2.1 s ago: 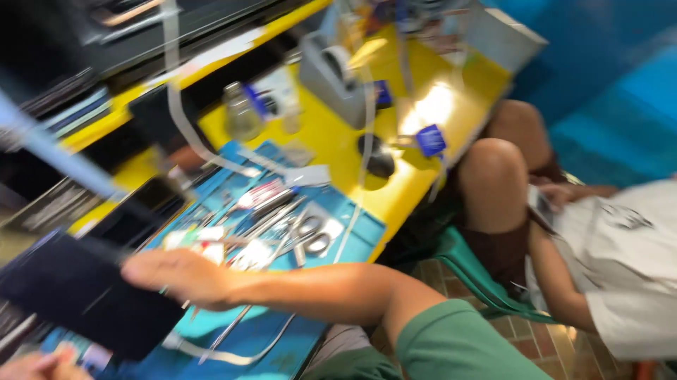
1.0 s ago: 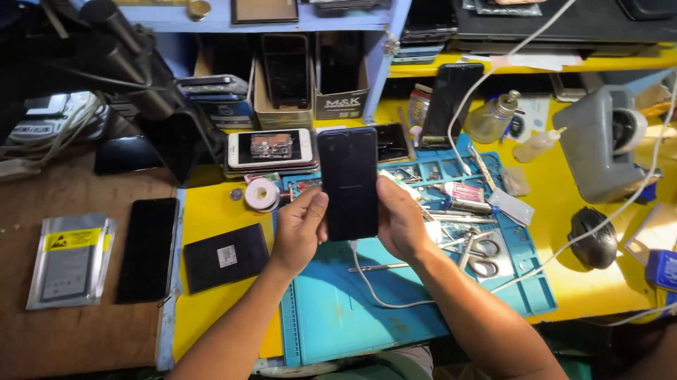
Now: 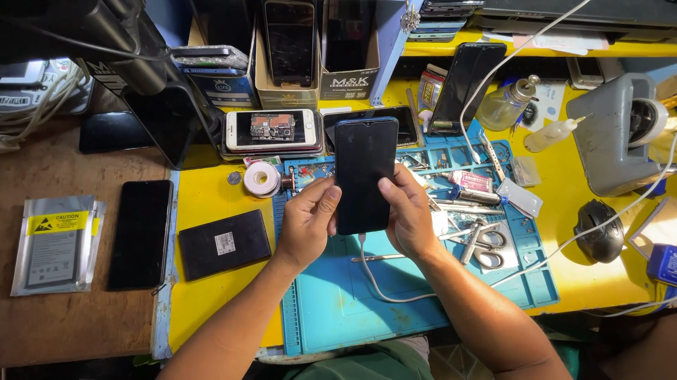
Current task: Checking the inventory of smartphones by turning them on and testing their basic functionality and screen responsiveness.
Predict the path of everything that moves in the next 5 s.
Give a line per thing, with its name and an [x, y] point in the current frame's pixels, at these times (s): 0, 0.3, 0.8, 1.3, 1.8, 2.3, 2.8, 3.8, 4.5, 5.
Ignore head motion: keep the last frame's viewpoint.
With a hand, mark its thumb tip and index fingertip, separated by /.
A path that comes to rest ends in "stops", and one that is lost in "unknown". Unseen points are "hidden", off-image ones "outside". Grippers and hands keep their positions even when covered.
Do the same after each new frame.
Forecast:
dark blue OPPO smartphone: [365, 175] [364, 175] [387, 154] [413, 153] [408, 160] stops
black iPhone in a dark case: [165, 123] [165, 123] [165, 123] [162, 132] [175, 143] [282, 180] [325, 191] [331, 182] stops
white charging cable: [423, 297] [423, 297] [435, 298] [444, 294] [442, 296] [422, 301] stops
left hand: [331, 190]/[347, 182] [330, 190]/[347, 184] [274, 165]/[293, 152] [194, 132]/[110, 119] [219, 146]/[128, 118] [319, 169]/[255, 119] [298, 176]/[300, 148] [311, 207]/[311, 167] [314, 222]/[311, 172] [310, 222]/[307, 170]
right hand: [382, 180]/[369, 175] [391, 175]/[368, 175] [414, 157]/[400, 160] [432, 144]/[428, 144] [425, 153]/[437, 147] [315, 236]/[307, 185] [325, 241]/[324, 175] [331, 222]/[329, 176] [328, 221]/[329, 175] [341, 227]/[329, 176]

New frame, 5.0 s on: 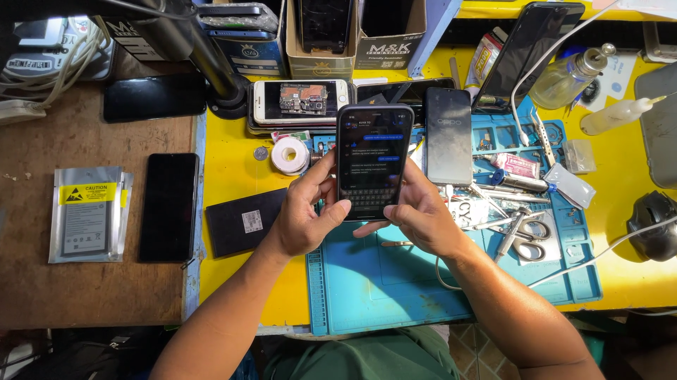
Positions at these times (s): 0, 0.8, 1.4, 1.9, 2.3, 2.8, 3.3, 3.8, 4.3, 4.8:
right hand: [382, 212]/[371, 156] [384, 215]/[370, 160] [383, 217]/[368, 161] [379, 208]/[369, 159] [372, 201]/[371, 165] [373, 207]/[369, 162] [370, 219]/[368, 161] [370, 220]/[368, 161] [370, 212]/[368, 161] [371, 211]/[369, 163]

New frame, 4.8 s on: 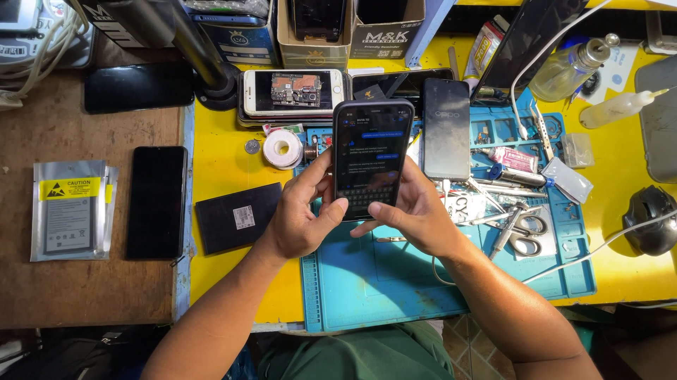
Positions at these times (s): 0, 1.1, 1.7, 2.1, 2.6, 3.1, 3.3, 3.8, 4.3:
right hand: [366, 208]/[365, 158] [369, 201]/[366, 162] [366, 208]/[366, 156] [377, 197]/[367, 157] [368, 216]/[365, 157] [370, 218]/[366, 158] stops

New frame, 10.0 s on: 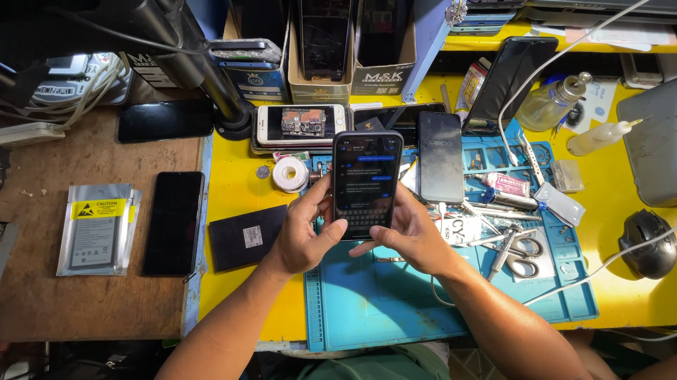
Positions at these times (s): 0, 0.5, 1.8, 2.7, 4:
left hand: [345, 223]/[344, 171] [344, 224]/[344, 169] [324, 196]/[342, 188] [326, 188]/[337, 214] [323, 192]/[346, 195]

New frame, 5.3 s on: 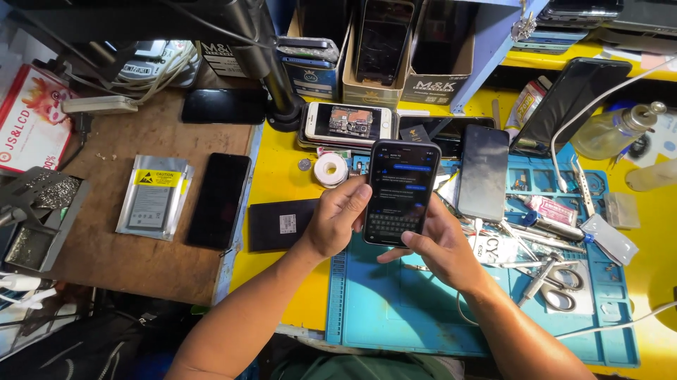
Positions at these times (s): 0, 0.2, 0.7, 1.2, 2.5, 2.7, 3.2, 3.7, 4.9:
black iPhone in a dark case: [400, 193] [400, 193] [400, 193] [401, 192] [399, 192] [399, 192] [399, 193] [398, 193] [377, 204]
left hand: [368, 189]/[384, 200] [367, 188]/[385, 199] [367, 187]/[388, 191] [367, 187]/[388, 187] [366, 187]/[386, 186] [365, 188]/[386, 183] [364, 189]/[385, 190] [364, 188]/[384, 188] [346, 175]/[360, 153]
right hand: [401, 237]/[395, 194] [400, 238]/[394, 192] [400, 234]/[394, 191] [405, 230]/[396, 192] [411, 220]/[395, 193] [414, 217]/[394, 193] [411, 221]/[394, 194] [411, 222]/[394, 194] [384, 244]/[375, 202]

